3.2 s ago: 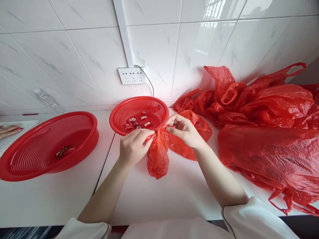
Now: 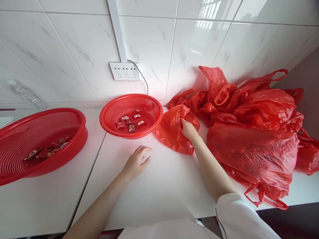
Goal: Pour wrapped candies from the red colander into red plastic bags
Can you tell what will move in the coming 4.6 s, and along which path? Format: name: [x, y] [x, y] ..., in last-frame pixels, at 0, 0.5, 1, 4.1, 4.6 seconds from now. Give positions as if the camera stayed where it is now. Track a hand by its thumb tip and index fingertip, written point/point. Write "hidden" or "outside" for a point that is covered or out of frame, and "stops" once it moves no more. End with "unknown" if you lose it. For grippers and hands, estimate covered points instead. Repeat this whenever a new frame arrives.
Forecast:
red plastic bag: [174, 129] [179, 121] [188, 109] [154, 154] [155, 155]
left hand: [148, 156]/[150, 152] [179, 138]/[177, 126] [183, 131]/[175, 111] [140, 161]/[145, 145] [140, 162]/[145, 146]
right hand: [182, 130]/[178, 121] [187, 116]/[187, 119] [197, 109]/[192, 108] unknown

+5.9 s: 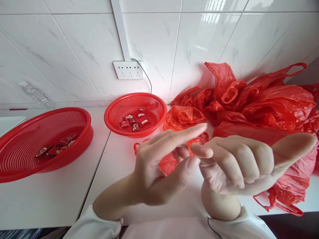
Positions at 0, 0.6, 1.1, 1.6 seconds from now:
left hand: [193, 158]/[203, 129] [227, 160]/[250, 157] [224, 160]/[238, 172] [176, 130]/[206, 118]
right hand: [311, 139]/[259, 176] [310, 141]/[260, 178] outside/[256, 180] unknown

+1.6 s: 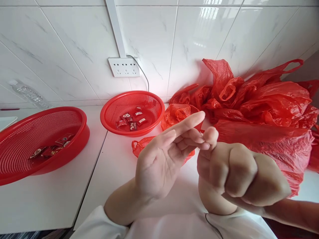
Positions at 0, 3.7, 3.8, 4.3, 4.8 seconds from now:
red plastic colander: [133, 114] [133, 114] [133, 114] [130, 107] [128, 102]
bunch of wrapped candies: [131, 119] [131, 119] [131, 119] [131, 119] [137, 126]
left hand: [173, 130]/[204, 117] [130, 116]/[124, 113] [122, 113]/[114, 110] unknown

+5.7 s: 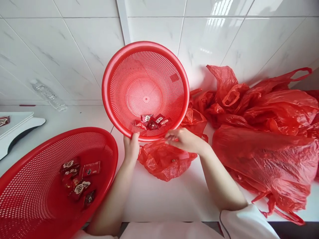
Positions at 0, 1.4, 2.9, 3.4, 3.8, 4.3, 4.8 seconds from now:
red plastic colander: [146, 92] [151, 95] [129, 100] [101, 105] hidden [23, 152] [43, 139]
red plastic colander: [60, 183] [60, 183] [60, 183] [88, 183] [128, 125] [129, 117] [129, 117]
bunch of wrapped candies: [151, 122] [148, 126] hidden [167, 160] stops
left hand: [138, 132]/[137, 129] [139, 136]/[139, 132] [131, 133]/[129, 130] unknown
right hand: [169, 142]/[166, 141] [152, 134]/[150, 124] [163, 161]/[158, 160] [110, 185]/[115, 164] [147, 138]/[153, 133] [154, 139]/[153, 123] [195, 140]/[194, 132]

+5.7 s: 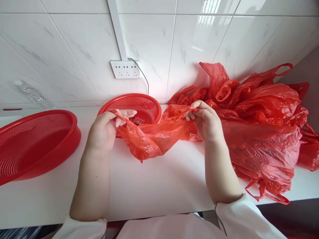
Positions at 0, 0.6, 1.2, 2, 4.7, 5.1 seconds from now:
red plastic bag: [152, 138] [151, 149] [149, 140] [158, 151] hidden hidden
left hand: [117, 112]/[116, 128] [165, 134]/[167, 140] [153, 121]/[159, 123] [155, 132]/[161, 132] [135, 153]/[134, 158] [135, 155]/[133, 160]
right hand: [192, 112]/[193, 111] [160, 136]/[150, 136] [171, 127]/[167, 127] [166, 128]/[166, 125] unknown

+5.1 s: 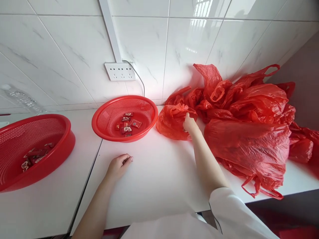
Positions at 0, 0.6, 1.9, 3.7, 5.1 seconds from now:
red plastic bag: [174, 121] [175, 122] [141, 117] [169, 114] [158, 156]
left hand: [132, 158]/[131, 163] [134, 158]/[131, 164] [110, 117]/[116, 109] [139, 138]/[130, 148] [149, 158]/[146, 160]
right hand: [185, 122]/[186, 114] [185, 110]/[185, 117] [184, 107]/[173, 103] unknown

